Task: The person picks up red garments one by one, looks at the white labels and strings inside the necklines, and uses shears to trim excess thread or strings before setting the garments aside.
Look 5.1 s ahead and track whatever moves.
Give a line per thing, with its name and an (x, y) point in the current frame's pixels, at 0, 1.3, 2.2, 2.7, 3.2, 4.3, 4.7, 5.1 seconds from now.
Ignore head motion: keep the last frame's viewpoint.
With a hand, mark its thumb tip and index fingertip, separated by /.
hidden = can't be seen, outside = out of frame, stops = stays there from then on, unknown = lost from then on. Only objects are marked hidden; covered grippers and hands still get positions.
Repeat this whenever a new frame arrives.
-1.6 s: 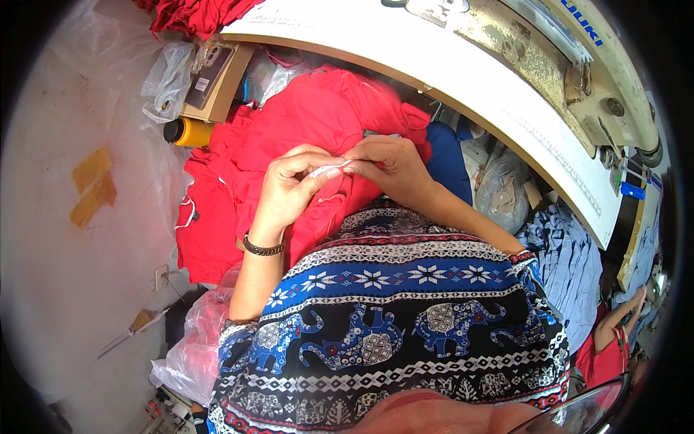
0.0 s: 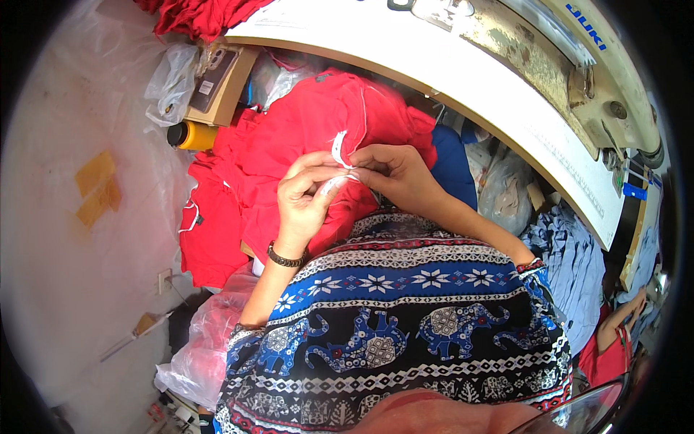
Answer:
black-handled shears: (401, 3) (401, 3) (401, 3) (401, 3) (401, 3) outside (283, 86) (313, 196)
red shirt with white neck tape: (320, 146) (322, 144) (326, 146) (327, 148) (325, 150) (350, 157) (321, 161) (320, 155)
left hand: (345, 184)/(343, 173) (273, 178)/(248, 187) (344, 149)/(325, 140) (349, 142)/(334, 126) (360, 128)/(347, 110) outside (270, 119)/(263, 109) (297, 231)/(294, 206)
right hand: (354, 173)/(348, 165) (366, 166)/(368, 147) (351, 164)/(342, 139) (362, 150)/(359, 144) (371, 126)/(364, 135) (378, 133)/(368, 136) (371, 139)/(360, 137) (363, 147)/(354, 146)

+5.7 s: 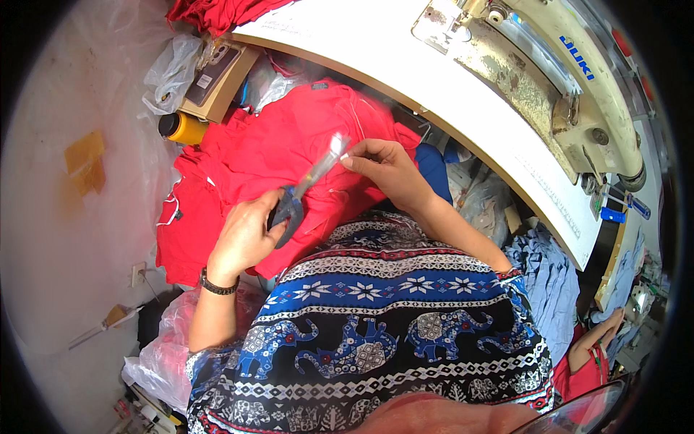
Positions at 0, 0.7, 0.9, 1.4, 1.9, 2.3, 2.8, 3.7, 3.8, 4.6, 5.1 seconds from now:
black-handled shears: (301, 193) (288, 215) (283, 211) hidden (63, 305) (170, 209) (208, 203) (170, 234) (140, 240) (242, 178) (193, 114)
red shirt with white neck tape: (304, 157) (303, 162) (304, 165) (213, 66) (322, 141) (316, 158) (317, 182) stops
red shirt with white neck tape: (188, 228) (188, 228) (188, 228) (188, 228) (188, 228) (188, 228) (188, 228) (172, 258) (172, 223) (339, 144) (292, 59)
left hand: (285, 224)/(283, 193) (300, 220)/(281, 203) (297, 213)/(283, 208) (21, 181)/(18, 176) (89, 315)/(75, 289) (182, 216)/(172, 208) (220, 209)/(210, 214) (178, 221)/(177, 223) (151, 224)/(149, 223) (285, 184)/(266, 167) (201, 110)/(191, 112)
right hand: (348, 161)/(342, 161) (365, 144)/(342, 127) (372, 136)/(356, 121) outside unknown

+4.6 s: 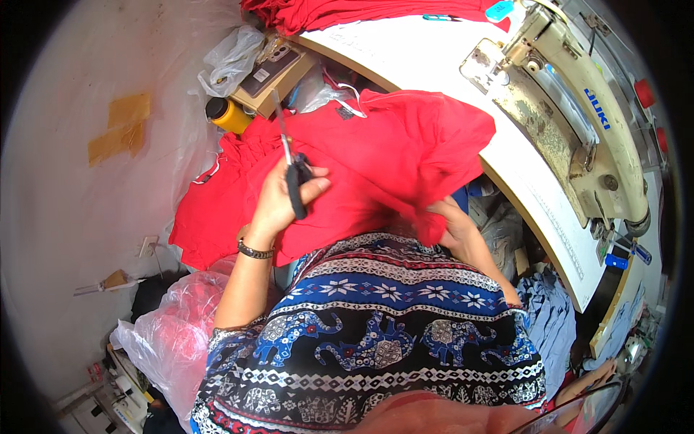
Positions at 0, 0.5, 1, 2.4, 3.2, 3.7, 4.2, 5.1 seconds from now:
black-handled shears: (292, 168) (254, 102) (262, 182) (249, 142) (270, 127) (355, 184) (406, 50) (401, 48)
red shirt with white neck tape: (380, 157) (355, 74) (385, 126) (341, 177) (337, 183) (338, 164) (361, 178) (344, 187)
left hand: (326, 184)/(310, 166) (258, 101)/(248, 101) (294, 189)/(266, 166) (274, 150)/(263, 145) (276, 138)/(269, 137) (351, 203)/(342, 190) (401, 53)/(393, 41) (309, 158)/(299, 150)
right hand: (435, 195)/(412, 183) (447, 60)/(404, 71) (464, 140)/(445, 131) (456, 188)/(459, 180) (403, 165)/(398, 153) (369, 207)/(366, 198) (380, 198)/(379, 189) (361, 161)/(359, 144)

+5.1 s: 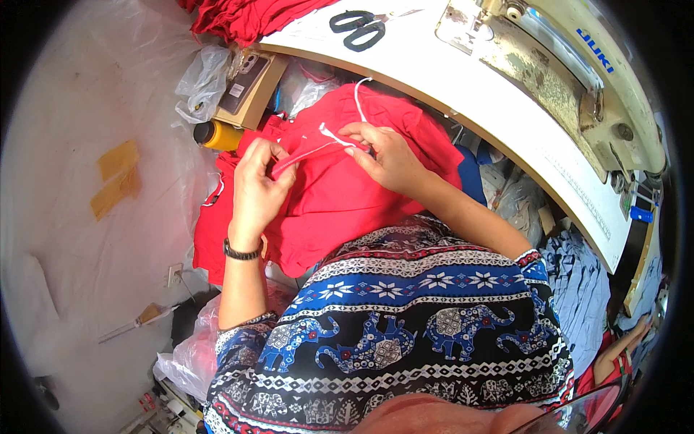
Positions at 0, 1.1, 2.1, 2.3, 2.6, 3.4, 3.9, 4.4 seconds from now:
red shirt with white neck tape: (342, 184) (348, 174) (347, 175) (343, 174) (346, 167) (348, 169) (347, 170) (350, 164)
left hand: (297, 165)/(284, 160) (340, 170)/(341, 168) (337, 171)/(340, 164) (343, 173)/(345, 166) (338, 177)/(337, 173) (322, 163)/(298, 154) (336, 167)/(310, 154) (350, 170)/(331, 157)
right hand: (352, 155)/(347, 138) (354, 168)/(354, 162) (355, 140)/(357, 134) (360, 167)/(355, 159) (359, 177)/(352, 167) (361, 190)/(363, 174) (394, 174)/(393, 160) (344, 197)/(332, 143)

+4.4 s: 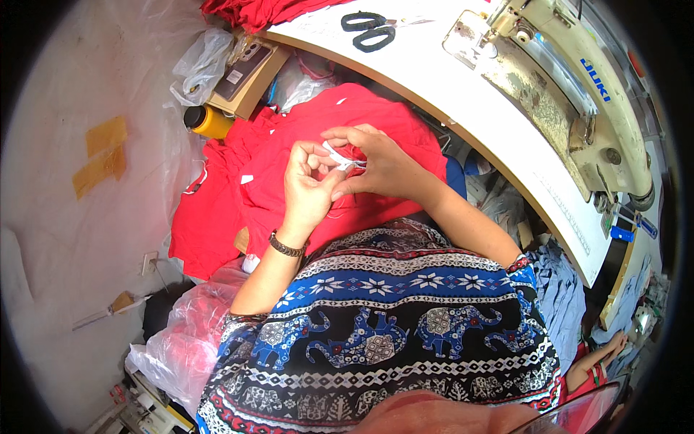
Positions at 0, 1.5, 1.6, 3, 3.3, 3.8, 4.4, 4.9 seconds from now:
black-handled shears: (377, 28) (377, 28) (377, 28) (313, 190) (309, 194) (367, 31) (383, 23) (383, 23)
left hand: (342, 169)/(325, 153) (350, 101)/(337, 88) (348, 81)/(335, 72) (293, 220)/(294, 196) (284, 223)/(288, 202) (359, 43)/(347, 32) (289, 211)/(277, 194) (334, 215)/(321, 174)
right hand: (336, 194)/(329, 140) (359, 158)/(352, 160) (359, 158)/(352, 159) (355, 160)/(348, 164) (354, 161)/(348, 164) (390, 189)/(383, 159) (387, 150)/(381, 141) (380, 152)/(386, 127)

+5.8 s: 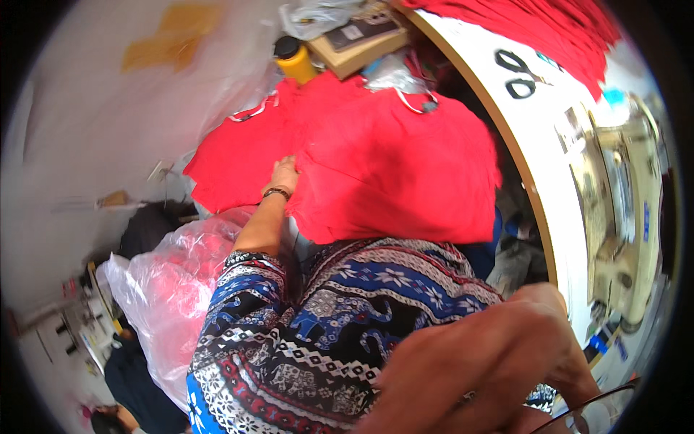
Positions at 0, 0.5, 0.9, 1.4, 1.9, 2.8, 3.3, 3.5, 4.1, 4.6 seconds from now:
red shirt with white neck tape: (241, 159) (241, 159) (241, 159) (227, 167) (238, 136) (510, 79) (478, 196) (423, 182) (543, 214) (518, 225)
left hand: (296, 171)/(292, 155) (302, 172)/(302, 161) (278, 170)/(275, 164) (293, 168)/(291, 158) (226, 87)/(235, 93) (255, 35)/(270, 17) (323, 232)/(346, 210) (373, 133)/(385, 106) (419, 176)/(416, 173) (379, 155)/(388, 140)
right hand: (578, 390)/(458, 419) (411, 198)/(409, 158) (418, 205)/(412, 183) (422, 199)/(417, 180) (422, 181)/(421, 148) (610, 74)/(604, 59) (477, 243)/(478, 224) (477, 223)/(489, 204) (483, 227)/(492, 213) (444, 204)/(446, 198)

